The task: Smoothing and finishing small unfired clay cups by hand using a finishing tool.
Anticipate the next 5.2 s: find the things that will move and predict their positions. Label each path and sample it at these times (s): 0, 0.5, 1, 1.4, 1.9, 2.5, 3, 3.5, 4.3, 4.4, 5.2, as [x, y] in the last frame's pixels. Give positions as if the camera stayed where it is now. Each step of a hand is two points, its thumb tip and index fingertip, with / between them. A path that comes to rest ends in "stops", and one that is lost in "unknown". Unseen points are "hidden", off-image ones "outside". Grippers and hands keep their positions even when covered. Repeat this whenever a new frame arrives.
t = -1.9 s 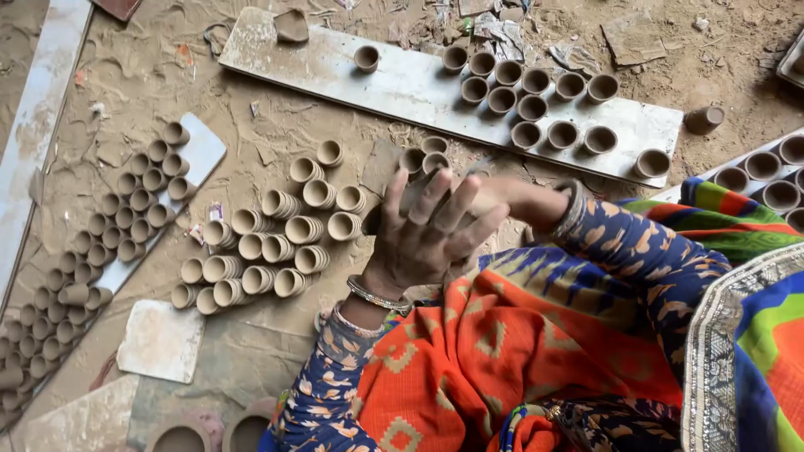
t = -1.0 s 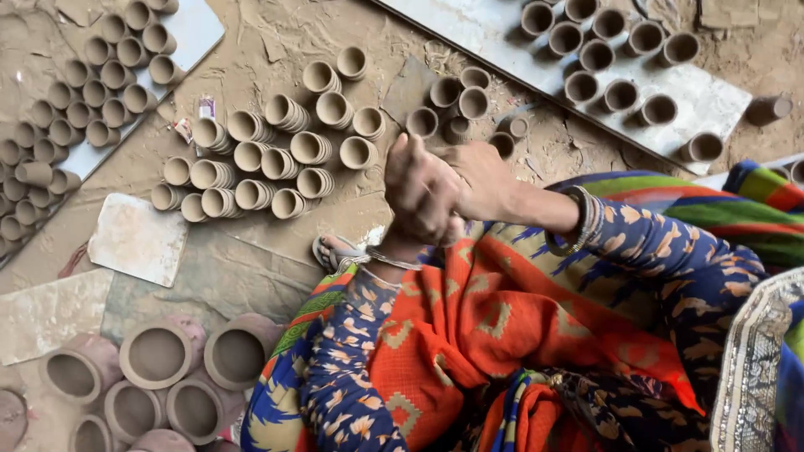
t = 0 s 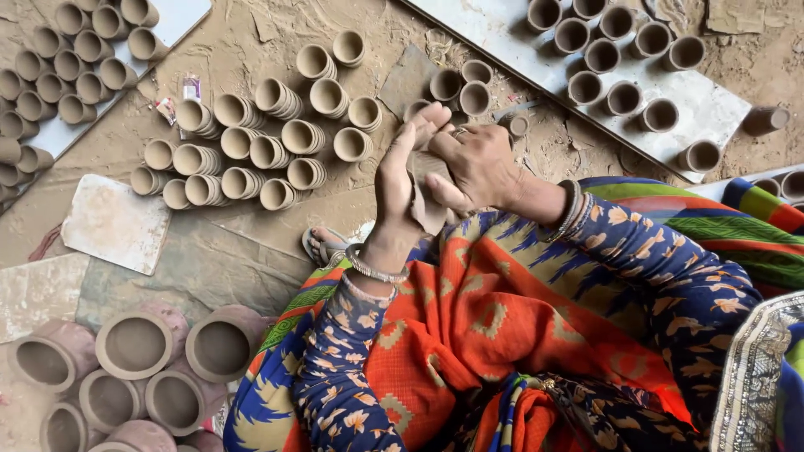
small patterned clay cup: [430, 169] [442, 161] [455, 151] [466, 143] [498, 123] [481, 143] [482, 151] [484, 164] [479, 134] [470, 127] [522, 117]
sandpaper sheet: [425, 201] [446, 212] [414, 175] [394, 150] [396, 141] [421, 149] [452, 189] [456, 192] [443, 160] [448, 162] [489, 177]
left hand: [402, 128]/[422, 100] [414, 150]/[427, 116] [380, 112]/[412, 92] [362, 112]/[384, 110] [340, 124]/[364, 90] [500, 183]/[497, 147] [483, 187]/[480, 153] [479, 188]/[471, 159] [500, 174]/[480, 143] [488, 161]/[482, 134] [480, 173]/[492, 127]
right hand: [429, 171]/[443, 145] [429, 157]/[434, 156] [421, 171]/[426, 148] [471, 112]/[442, 129] [513, 71]/[473, 108] [495, 101]/[468, 119] [500, 135]/[469, 119] [481, 131]/[470, 136] [483, 100]/[465, 118] [481, 112]/[469, 120] [535, 83]/[503, 103]

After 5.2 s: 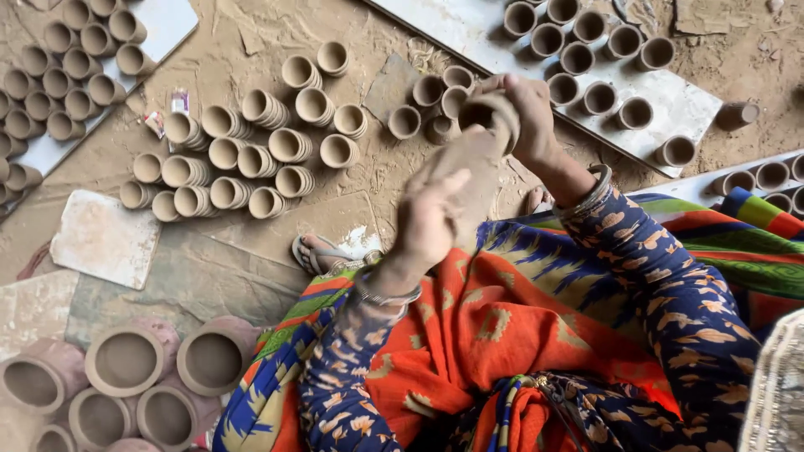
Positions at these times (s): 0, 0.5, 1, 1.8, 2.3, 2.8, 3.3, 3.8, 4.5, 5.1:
small patterned clay cup: [490, 121] [483, 135] [447, 120] [422, 133] [418, 147] [426, 134] [430, 121] [422, 135] [422, 117] [398, 135]
sandpaper sheet: [462, 178] [377, 154] [383, 158] [389, 158] [389, 143] [392, 132] [384, 140] [377, 134] [387, 136] [369, 140]
left hand: [453, 176]/[461, 131] [355, 157]/[345, 110] [361, 153]/[366, 116] [372, 149]/[377, 109] [380, 153]/[386, 114] [397, 159]/[388, 114] [423, 164]/[390, 121] [417, 157]/[388, 115] [417, 155]/[385, 115] [392, 161]/[365, 121]
right hand: [499, 88]/[471, 109] [476, 89]/[455, 120] [488, 75]/[430, 86] [439, 145]/[431, 141] [434, 172]/[417, 153] [445, 153]/[425, 131] [431, 153]/[431, 152] [429, 158]/[425, 146] [423, 142]/[425, 144] [407, 160]/[407, 151]

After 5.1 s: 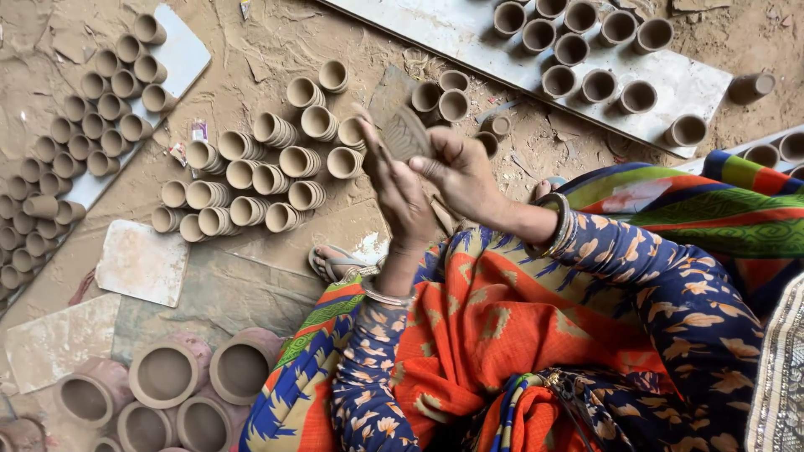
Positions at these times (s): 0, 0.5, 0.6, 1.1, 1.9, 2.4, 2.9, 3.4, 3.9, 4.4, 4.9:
small patterned clay cup: [406, 136] [415, 134] [418, 125] [416, 132] [427, 116] [437, 112] [435, 123] [419, 134] [422, 130] [431, 133] [425, 142]
sandpaper sheet: [377, 141] [350, 141] [354, 148] [378, 137] [369, 141] [386, 143] [377, 126] [389, 139] [379, 135] [379, 127] [381, 140]
left hand: [399, 161]/[373, 123] [332, 140]/[336, 101] [331, 145]/[337, 104] [361, 156]/[371, 104] [447, 166]/[422, 133] [447, 158]/[426, 128] [422, 142]/[402, 113] [360, 142]/[380, 116] [355, 153]/[373, 132] [420, 157]/[404, 119] [425, 151]/[405, 110]
right hand: [414, 160]/[414, 151] [435, 149]/[413, 130] [442, 139]/[416, 122] [437, 151]/[419, 131] [447, 121]/[428, 118] [452, 117]/[447, 122] [448, 128]/[440, 127] [432, 164]/[419, 145] [441, 157]/[431, 138] [432, 158]/[422, 145] [434, 172]/[422, 155]

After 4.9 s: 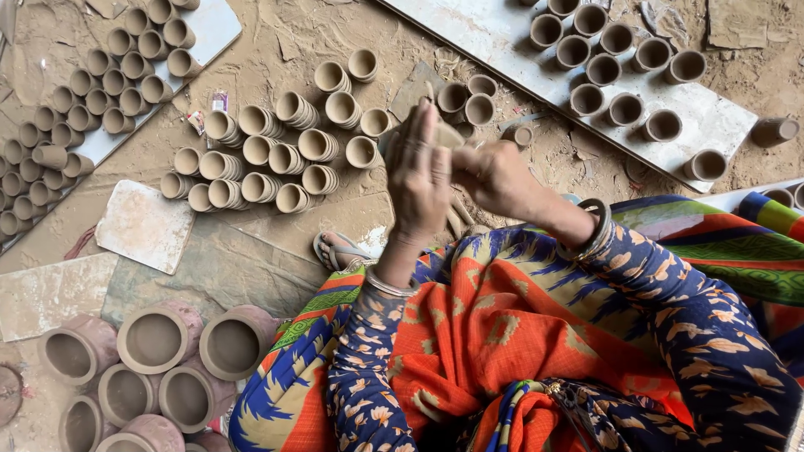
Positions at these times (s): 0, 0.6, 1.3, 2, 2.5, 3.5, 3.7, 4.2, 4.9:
small patterned clay cup: [447, 141] [425, 159] [441, 125] [448, 122] [425, 168] [440, 148] [418, 174] [439, 149] [418, 167]
sandpaper sheet: [404, 136] [437, 135] [412, 126] [417, 124] [429, 128] [414, 125] [441, 141] [413, 125] [423, 132]
left hand: [448, 149]/[432, 107] [400, 132]/[419, 106] [418, 149]/[395, 109] [438, 155]/[418, 112] [397, 145]/[400, 105] [413, 153]/[401, 112] [387, 138]/[428, 115] [416, 152]/[402, 111] [381, 139]/[403, 127]
right hand: [454, 171]/[443, 153] [441, 189]/[427, 169] [442, 164]/[433, 148] [447, 153]/[447, 153] [437, 188]/[432, 177] [440, 176]/[434, 163] [431, 202]/[424, 187] [440, 179]/[427, 159] [430, 195]/[418, 181]

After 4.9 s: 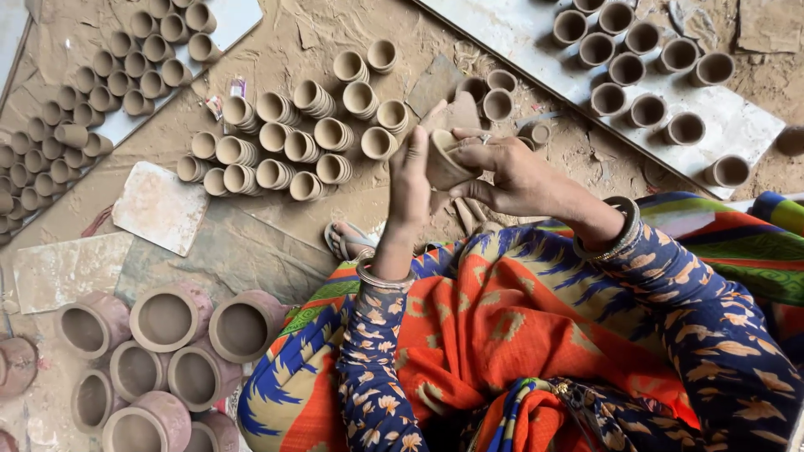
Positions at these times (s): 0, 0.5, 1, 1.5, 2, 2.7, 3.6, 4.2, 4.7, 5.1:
small patterned clay cup: [450, 159] [448, 156] [447, 158] [449, 158] [445, 161] [468, 132] stops
sandpaper sheet: [455, 126] [436, 114] [453, 121] [442, 116] [463, 123] [424, 134] [413, 141] [420, 143] [443, 165] [440, 117]
left hand: [412, 130]/[434, 120] [433, 141]/[432, 101] [427, 132]/[439, 99] [427, 131]/[429, 88] [412, 126]/[448, 98] [441, 146]/[431, 105] [375, 129]/[398, 100] [382, 130]/[405, 102] [403, 137]/[426, 108] [432, 156]/[437, 115]
right hand: [460, 190]/[449, 174] [457, 186]/[451, 173] [456, 191]/[447, 175] [451, 189]/[445, 171] [452, 194]/[442, 177] [461, 176]/[458, 167] [495, 128]/[472, 120] [506, 109]/[483, 111] [470, 150]/[463, 134] [473, 155]/[466, 131]

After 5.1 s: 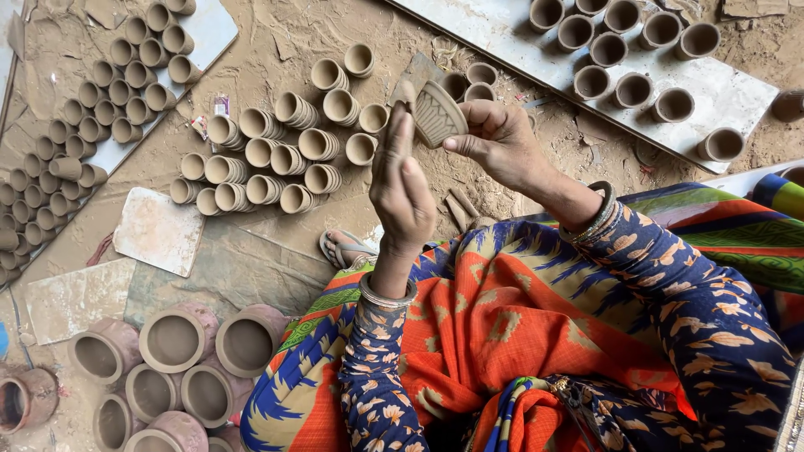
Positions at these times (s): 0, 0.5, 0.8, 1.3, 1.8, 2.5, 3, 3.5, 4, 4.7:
small patterned clay cup: [438, 114] [446, 110] [449, 115] [454, 111] [435, 133] [430, 140] [445, 133] [451, 126] [448, 135] [446, 138]
sandpaper sheet: [403, 110] [394, 128] [392, 129] [404, 137] [392, 125] [400, 118] [382, 143] stops
left hand: [399, 151]/[401, 109] [446, 152]/[436, 117] [436, 146]/[428, 109] [442, 149]/[433, 112] [405, 160]/[404, 112] [395, 154]/[396, 107] [435, 164]/[430, 127] [437, 160]/[429, 127] [433, 157]/[427, 125] [419, 152]/[413, 121]
right hand: [447, 144]/[438, 120] [448, 145]/[445, 120] [448, 150]/[451, 130] [450, 137]/[455, 126] [447, 157]/[441, 145] [446, 165]/[443, 150] [449, 155]/[444, 142] [453, 152]/[446, 131] [453, 157]/[450, 139] [454, 159]/[451, 142]

